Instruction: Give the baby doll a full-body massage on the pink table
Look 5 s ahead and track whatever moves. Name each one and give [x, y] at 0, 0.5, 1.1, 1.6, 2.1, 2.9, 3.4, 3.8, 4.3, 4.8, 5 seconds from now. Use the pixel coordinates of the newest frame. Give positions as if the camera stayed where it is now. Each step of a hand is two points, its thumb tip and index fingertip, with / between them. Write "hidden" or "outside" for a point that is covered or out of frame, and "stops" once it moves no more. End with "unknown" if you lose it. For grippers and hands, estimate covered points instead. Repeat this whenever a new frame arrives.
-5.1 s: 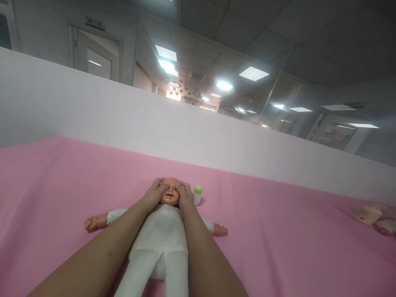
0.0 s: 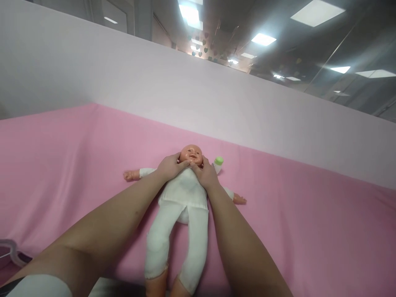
left hand: [190, 162]/[186, 160] [189, 163]/[185, 160] [182, 154]/[185, 159] [190, 164]/[186, 158] [185, 158]/[185, 157] [189, 163]/[186, 159] [185, 157]/[185, 157] [190, 162]/[185, 159] [188, 161]/[184, 158] [182, 155]/[185, 158] [187, 157]/[185, 158]
right hand: [190, 164]/[200, 156] [191, 164]/[199, 158] [200, 161]/[200, 156] [190, 166]/[199, 160] [198, 162]/[198, 158] [191, 165]/[197, 163] [199, 161]/[197, 161] [194, 162]/[197, 162] [195, 163]/[198, 157] [201, 160]/[200, 156] [199, 160]/[198, 157]

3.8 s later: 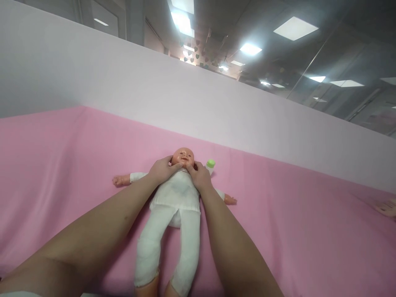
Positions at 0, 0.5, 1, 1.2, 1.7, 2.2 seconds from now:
left hand: [183, 165]/[178, 162] [181, 164]/[177, 162] [175, 158]/[177, 161] [179, 160]/[178, 161] [182, 164]/[177, 161] [178, 160]/[178, 161]

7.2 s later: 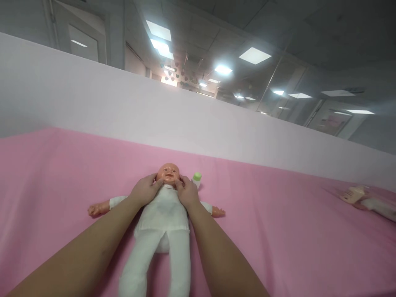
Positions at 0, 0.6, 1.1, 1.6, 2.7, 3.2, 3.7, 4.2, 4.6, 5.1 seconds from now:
left hand: [163, 180]/[162, 181] [185, 163]/[186, 173] [191, 171]/[194, 177] [160, 179]/[165, 179] [152, 173]/[174, 176] [137, 170]/[157, 171] [150, 173]/[175, 176] [132, 169]/[156, 169] [149, 177]/[171, 176] [125, 169]/[151, 168]
right hand: [177, 180]/[177, 179] [194, 185]/[192, 172] [196, 181]/[192, 173] [199, 180]/[196, 171] [136, 220]/[150, 185] [130, 232]/[137, 195] [145, 213]/[154, 181] [115, 253]/[124, 200] [140, 219]/[151, 183] [118, 253]/[129, 200]

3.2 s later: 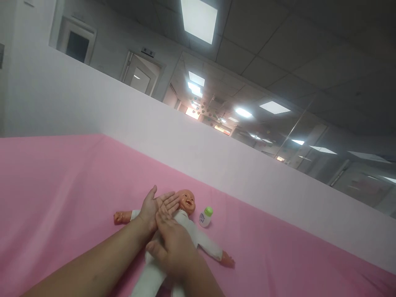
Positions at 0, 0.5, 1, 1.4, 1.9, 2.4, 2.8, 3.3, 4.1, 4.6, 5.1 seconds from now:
left hand: [159, 187]/[174, 192] [169, 193]/[189, 201] [156, 184]/[173, 190] [167, 196]/[185, 201] [150, 183]/[170, 188] [164, 190]/[182, 198] [161, 185]/[180, 194] [163, 187]/[180, 193] [176, 211]/[175, 216] [172, 215]/[166, 218] [170, 216]/[170, 217]
right hand: [145, 246]/[156, 211] [158, 231]/[171, 201] [132, 262]/[148, 212] [153, 236]/[169, 202] [132, 263]/[149, 213] [137, 252]/[157, 207] [146, 236]/[164, 204] [133, 254]/[153, 208] [172, 233]/[167, 232] outside/[138, 258] [177, 236]/[175, 222]

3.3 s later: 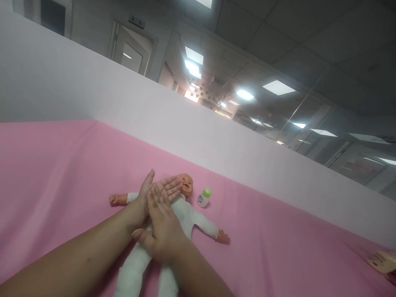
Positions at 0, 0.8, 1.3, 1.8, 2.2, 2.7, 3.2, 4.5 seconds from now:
left hand: [159, 172]/[178, 178] [174, 194]/[173, 199] [170, 198]/[164, 201] [168, 200]/[168, 201] [184, 279]/[197, 274] [181, 231]/[188, 212] [166, 196]/[165, 202] [176, 223]/[181, 216]
right hand: [130, 236]/[148, 193] [169, 215]/[165, 214] [138, 275]/[136, 238] [175, 217]/[173, 204] [192, 211]/[188, 214] [193, 212]/[187, 215] [185, 216]/[179, 208] [194, 213]/[192, 219]

